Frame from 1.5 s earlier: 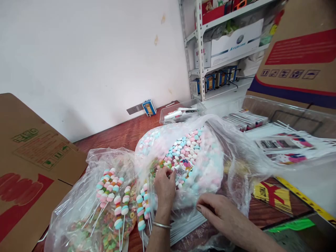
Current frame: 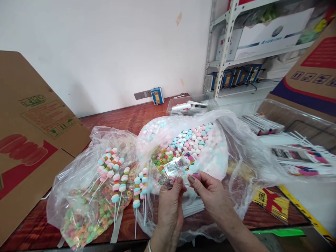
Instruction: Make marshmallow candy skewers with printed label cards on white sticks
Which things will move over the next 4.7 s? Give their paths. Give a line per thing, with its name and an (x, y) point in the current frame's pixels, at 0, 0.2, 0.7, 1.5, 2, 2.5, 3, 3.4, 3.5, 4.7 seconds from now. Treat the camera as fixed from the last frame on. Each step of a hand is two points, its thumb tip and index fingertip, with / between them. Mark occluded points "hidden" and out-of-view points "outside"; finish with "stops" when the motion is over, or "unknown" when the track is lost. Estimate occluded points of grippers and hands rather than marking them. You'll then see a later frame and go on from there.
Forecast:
clear printed candy wrapper: (177, 181) (177, 179) (181, 181) (170, 183) (168, 184) (170, 184) (164, 183) (160, 183) (160, 184) (158, 185)
left hand: (181, 176)/(178, 177) (178, 175)/(178, 178) (176, 175)/(171, 174) (167, 177)/(169, 178) (166, 180)/(166, 178) (172, 180)/(171, 177) (163, 177)/(165, 178) (160, 179)/(162, 178) (159, 180)/(160, 178) (154, 181)/(161, 180)
right hand: (189, 176)/(194, 188) (187, 179)/(197, 192) (192, 177)/(192, 177) (189, 180)/(186, 172) (181, 192)/(178, 188) (183, 187)/(178, 187) (171, 192)/(166, 183) (168, 192)/(163, 185) (169, 189)/(165, 186) (164, 198)/(161, 183)

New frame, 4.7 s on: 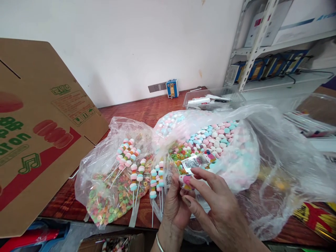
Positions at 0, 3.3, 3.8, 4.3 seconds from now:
marshmallow candy skewer: (141, 171) hidden hidden (199, 185)
clear printed candy wrapper: (181, 181) (158, 179) (165, 175) (165, 172)
left hand: (176, 176)/(181, 177) (156, 176)/(157, 181) (163, 172)/(161, 171) (169, 167)/(171, 166)

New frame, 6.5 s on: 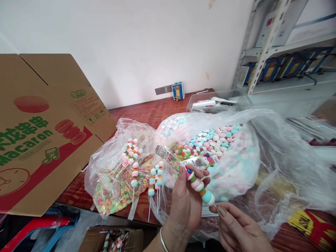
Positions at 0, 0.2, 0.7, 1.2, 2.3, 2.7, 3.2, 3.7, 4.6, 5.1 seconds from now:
marshmallow candy skewer: (198, 186) (198, 187) (198, 184) (198, 182) (203, 184) (199, 184) (201, 182) (196, 183) (197, 179) (198, 182)
clear printed candy wrapper: (174, 161) (175, 161) (178, 161) (179, 161) (185, 165) (181, 165) (184, 164) (183, 166) (187, 168) (191, 173)
left hand: (179, 166)/(193, 170) (183, 168)/(198, 172) (180, 161)/(184, 155) (185, 164)/(193, 165) (190, 163)/(196, 164) (180, 157)/(182, 160) (188, 160)/(194, 164) (183, 155)/(188, 158) (187, 160)/(194, 163) (196, 162)/(197, 164)
right hand: (217, 207)/(211, 211) (216, 209)/(211, 213) (216, 207)/(209, 211) (216, 209)/(210, 203) (219, 207)/(215, 208) (220, 215)/(215, 211) (218, 207)/(213, 208) (216, 206)/(210, 213) (220, 211)/(214, 199) (217, 211)/(212, 200)

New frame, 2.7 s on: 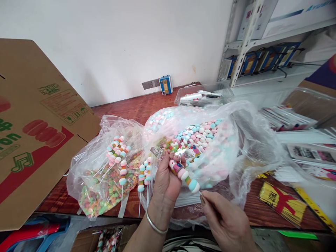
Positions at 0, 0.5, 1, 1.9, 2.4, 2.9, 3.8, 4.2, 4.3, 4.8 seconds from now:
marshmallow candy skewer: (184, 175) (186, 173) (182, 174) (183, 171) (184, 174) (187, 173) (191, 155) (188, 153) (188, 153) (190, 158)
clear printed candy wrapper: (167, 159) (169, 158) (169, 160) (173, 161) (177, 166) (186, 173) (191, 155) stops
left hand: (166, 151)/(168, 154) (173, 153)/(179, 157) (169, 149)/(174, 151) (173, 153)/(179, 155) (181, 155)/(183, 156) (182, 155)/(183, 154) (207, 178)/(211, 171) (199, 170)/(201, 171) (199, 171)/(199, 172) (200, 178)/(199, 177)
right hand: (204, 201)/(199, 198) (201, 195)/(198, 196) (200, 194)/(196, 200) (203, 198)/(198, 188) (201, 199)/(196, 189) (200, 195)/(196, 188) (209, 185)/(202, 184) (204, 187)/(200, 193) (204, 186)/(200, 192) (200, 177)/(201, 188)

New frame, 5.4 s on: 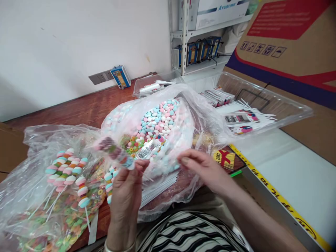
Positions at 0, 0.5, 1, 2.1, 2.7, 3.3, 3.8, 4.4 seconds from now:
marshmallow candy skewer: (116, 153) (197, 186) (156, 153) (156, 150) (158, 149) (148, 144) (150, 150) (164, 165)
clear printed candy wrapper: (116, 153) (197, 186) (156, 153) (156, 150) (158, 149) (148, 144) (150, 150) (164, 165)
gold twist tie: hidden hidden (192, 165) (191, 178) (150, 160) (149, 159) (149, 160) (148, 165)
left hand: (138, 169)/(138, 170) (202, 201)/(203, 206) (167, 166)/(168, 170) (148, 163)/(154, 166) (147, 164)/(150, 158) (146, 157)/(150, 159) (145, 163)/(152, 159) (149, 162)/(153, 162)
right hand: (183, 161)/(181, 164) (211, 162)/(212, 172) (197, 165)/(196, 168) (191, 181)/(188, 180) (155, 162)/(156, 161) (153, 158)/(153, 154) (152, 161)/(153, 165) (150, 164)/(155, 168)

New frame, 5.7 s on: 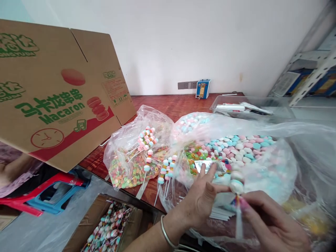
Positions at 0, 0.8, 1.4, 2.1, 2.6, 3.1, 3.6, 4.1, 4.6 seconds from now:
marshmallow candy skewer: (237, 181) (90, 228) hidden hidden hidden hidden hidden hidden hidden
clear printed candy wrapper: (237, 182) (90, 228) hidden hidden hidden hidden hidden hidden hidden
clear printed candy wrapper: hidden (209, 167) (209, 167) (207, 164) (210, 162) (219, 171) (216, 180) (218, 182) (216, 179)
left hand: (213, 185)/(239, 191) (94, 236)/(89, 229) (218, 199)/(221, 192) (226, 204)/(230, 201) (230, 194)/(231, 191) (218, 169)/(216, 167) (221, 175)/(216, 180) (212, 169)/(207, 174) (208, 169)/(207, 175)
right hand: (237, 204)/(236, 203) (195, 204)/(192, 206) (269, 226)/(259, 227) (218, 163)/(218, 163) (222, 155)/(218, 156) (235, 178)/(234, 176) (235, 182)/(235, 196) (237, 185)/(240, 201) (255, 187)/(237, 190)

